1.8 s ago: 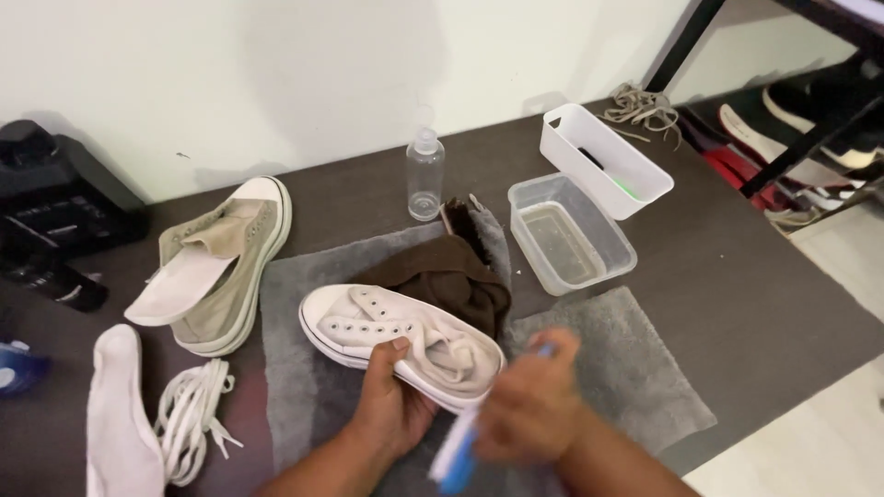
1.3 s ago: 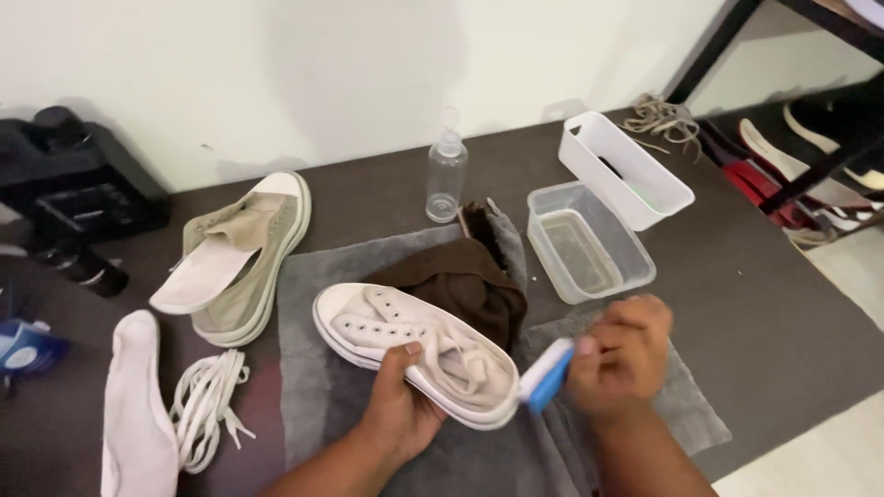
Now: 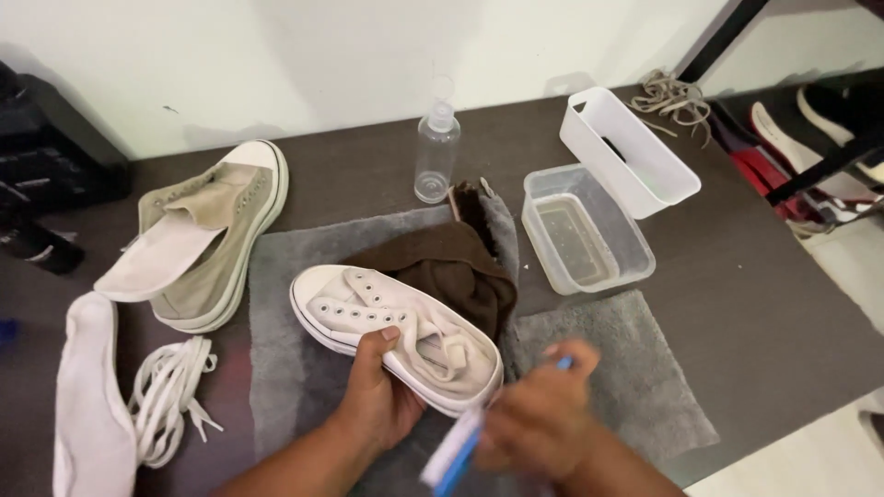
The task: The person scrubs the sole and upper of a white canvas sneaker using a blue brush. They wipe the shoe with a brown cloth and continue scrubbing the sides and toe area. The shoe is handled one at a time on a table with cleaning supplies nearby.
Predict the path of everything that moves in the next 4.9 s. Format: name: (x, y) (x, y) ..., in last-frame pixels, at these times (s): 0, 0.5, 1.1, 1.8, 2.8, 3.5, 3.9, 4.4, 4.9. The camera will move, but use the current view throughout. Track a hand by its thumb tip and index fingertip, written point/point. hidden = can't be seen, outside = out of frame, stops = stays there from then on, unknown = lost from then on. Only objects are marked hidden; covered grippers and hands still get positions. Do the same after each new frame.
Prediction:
white canvas sneaker: (396, 337) (396, 341) (397, 339) (393, 341) (391, 352) (393, 354) (395, 353) (393, 356) (390, 347)
blue scrub brush with white bristles: (483, 425) (562, 366) (486, 428) (477, 437) (468, 457) (478, 452) (491, 430) (545, 368) (490, 438)
left hand: (398, 333)/(436, 313) (397, 333)/(434, 313) (394, 335)/(435, 314) (383, 334)/(422, 313) (368, 338)/(415, 329) (366, 337)/(405, 322) (370, 336)/(413, 319) (374, 338)/(418, 316) (380, 329)/(420, 314)
right hand: (504, 413)/(507, 413) (558, 363)/(561, 377) (499, 423)/(503, 416) (483, 449)/(487, 431) (476, 467)/(473, 447) (497, 436)/(485, 427) (501, 437)/(495, 418) (558, 361)/(541, 361) (509, 434)/(510, 418)

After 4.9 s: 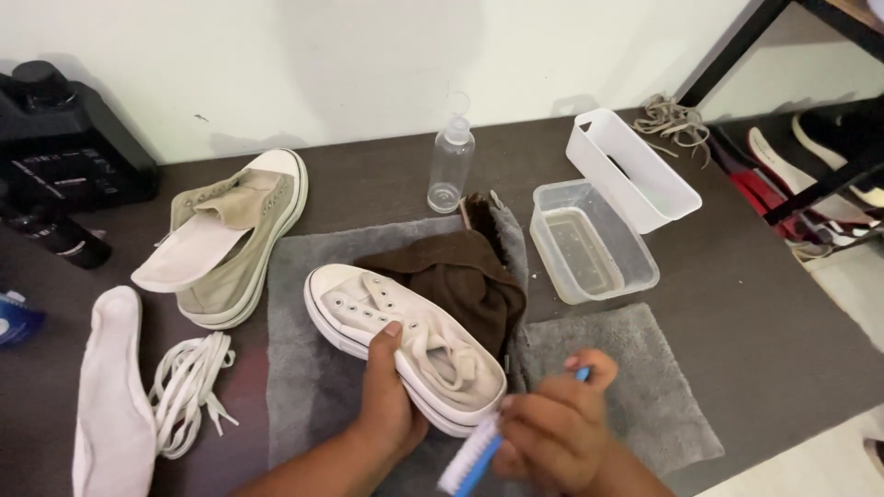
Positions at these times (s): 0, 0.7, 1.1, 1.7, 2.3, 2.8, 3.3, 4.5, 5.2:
white canvas sneaker: (405, 347) (396, 339) (390, 339) (390, 336) (395, 336) (394, 335) (395, 342) (394, 333) (388, 335)
blue scrub brush with white bristles: (503, 433) (501, 415) (529, 375) (512, 380) (571, 342) (496, 389) (578, 348) (535, 374) (531, 380)
left hand: (396, 328)/(433, 316) (407, 329)/(415, 311) (419, 334)/(417, 308) (416, 330)/(413, 308) (418, 332)/(430, 309) (415, 327)/(434, 309) (417, 333)/(427, 310) (414, 327)/(441, 311) (408, 327)/(432, 311)
right hand: (522, 430)/(522, 416) (515, 407)/(521, 412) (525, 365)/(536, 376) (527, 358)/(534, 379) (567, 328)/(571, 345) (497, 374)/(505, 387) (575, 324)/(576, 348) (541, 360)/(555, 374) (540, 357)/(545, 373)

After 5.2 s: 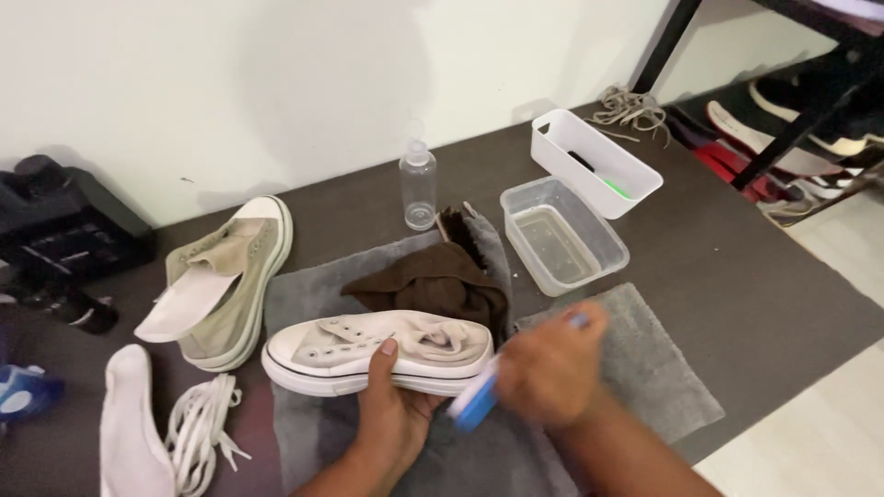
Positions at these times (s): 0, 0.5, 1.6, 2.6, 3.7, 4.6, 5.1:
blue scrub brush with white bristles: (507, 373) (503, 372) (530, 359) (502, 379) (521, 361) (492, 395) (496, 393)
right hand: (511, 350)/(518, 364) (496, 373)/(500, 377) (515, 353)/(527, 364) (498, 374)/(499, 387) (513, 348)/(517, 356) (495, 380)/(503, 388) (497, 389)/(498, 395)

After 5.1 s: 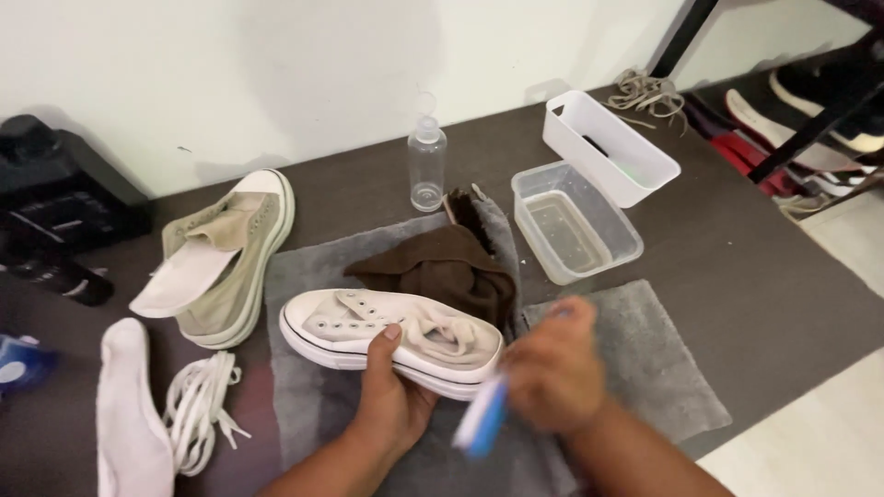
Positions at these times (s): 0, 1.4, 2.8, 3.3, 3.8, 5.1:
white canvas sneaker: (392, 340) (422, 377) (439, 381) (434, 380) (441, 381) (436, 385)
blue scrub brush with white bristles: (507, 385) (499, 424) (508, 384) (499, 440) (510, 381) (503, 396)
left hand: (394, 329)/(430, 312) (387, 353)/(465, 359) (408, 363)/(474, 347) (402, 359)/(475, 365) (413, 362)/(482, 359) (406, 361)/(488, 369)
right hand: (509, 381)/(508, 387) (517, 420)/(499, 411) (518, 371)/(502, 374) (510, 420)/(495, 410) (517, 359)/(509, 365) (521, 369)/(503, 369)

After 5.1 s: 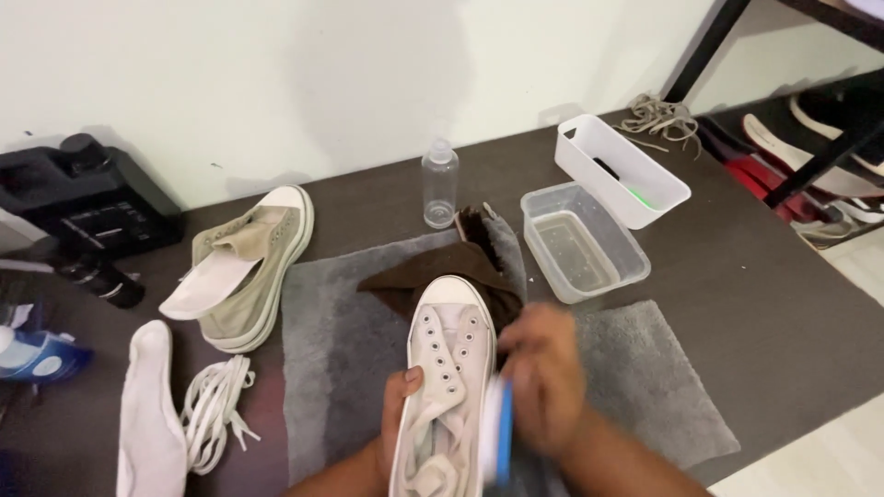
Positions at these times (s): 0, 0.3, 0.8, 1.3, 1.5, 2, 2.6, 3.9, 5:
white canvas sneaker: (443, 396) (448, 393) (442, 392) (434, 388) (439, 392) (422, 381) (392, 347) (390, 336) (390, 336)
blue scrub brush with white bristles: (507, 406) (518, 373) (501, 424) (491, 436) (513, 387) (499, 427) (494, 392) (515, 362) (478, 397)
left hand: (416, 371)/(495, 382) (416, 370)/(493, 409) (412, 367)/(486, 388) (407, 359)/(490, 367) (406, 361)/(484, 383) (381, 350)/(463, 360) (361, 332)/(397, 298) (395, 323)/(407, 316) (415, 327)/(411, 313)
right hand: (524, 380)/(507, 380) (528, 356)/(515, 363) (511, 404)/(502, 404) (505, 409)/(501, 412) (519, 383)/(508, 386) (518, 416)/(503, 407) (510, 372)/(502, 374) (500, 358)/(516, 364) (455, 390)/(473, 398)

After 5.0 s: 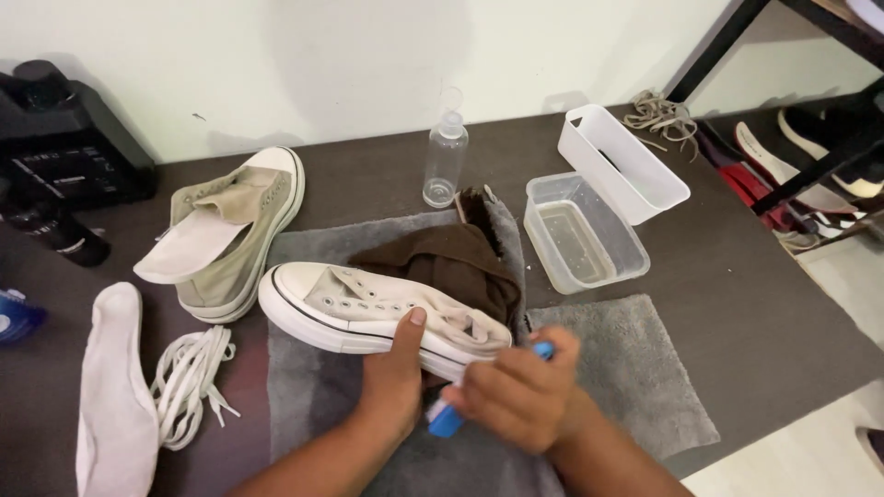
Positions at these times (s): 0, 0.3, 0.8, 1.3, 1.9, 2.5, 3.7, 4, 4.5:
white canvas sneaker: (387, 319) (384, 318) (384, 322) (391, 315) (394, 321) (389, 324) (373, 334) stops
blue scrub brush with white bristles: (483, 389) (490, 383) (552, 333) (487, 380) (503, 367) (545, 353) (529, 354) (518, 363) (531, 354)
left hand: (416, 311)/(409, 296) (416, 307)/(414, 292) (407, 305)/(417, 294) (429, 311)/(423, 295) (443, 319)/(435, 299) (424, 319)/(420, 299) (427, 332)/(414, 302) (434, 337)/(422, 309) (444, 342)/(437, 315)
right hand: (460, 380)/(479, 390) (482, 366)/(484, 380) (541, 315)/(547, 334) (479, 370)/(474, 379) (481, 348)/(495, 366) (522, 343)/(533, 357) (512, 342)/(525, 355) (501, 345)/(519, 361) (517, 337)/(533, 351)

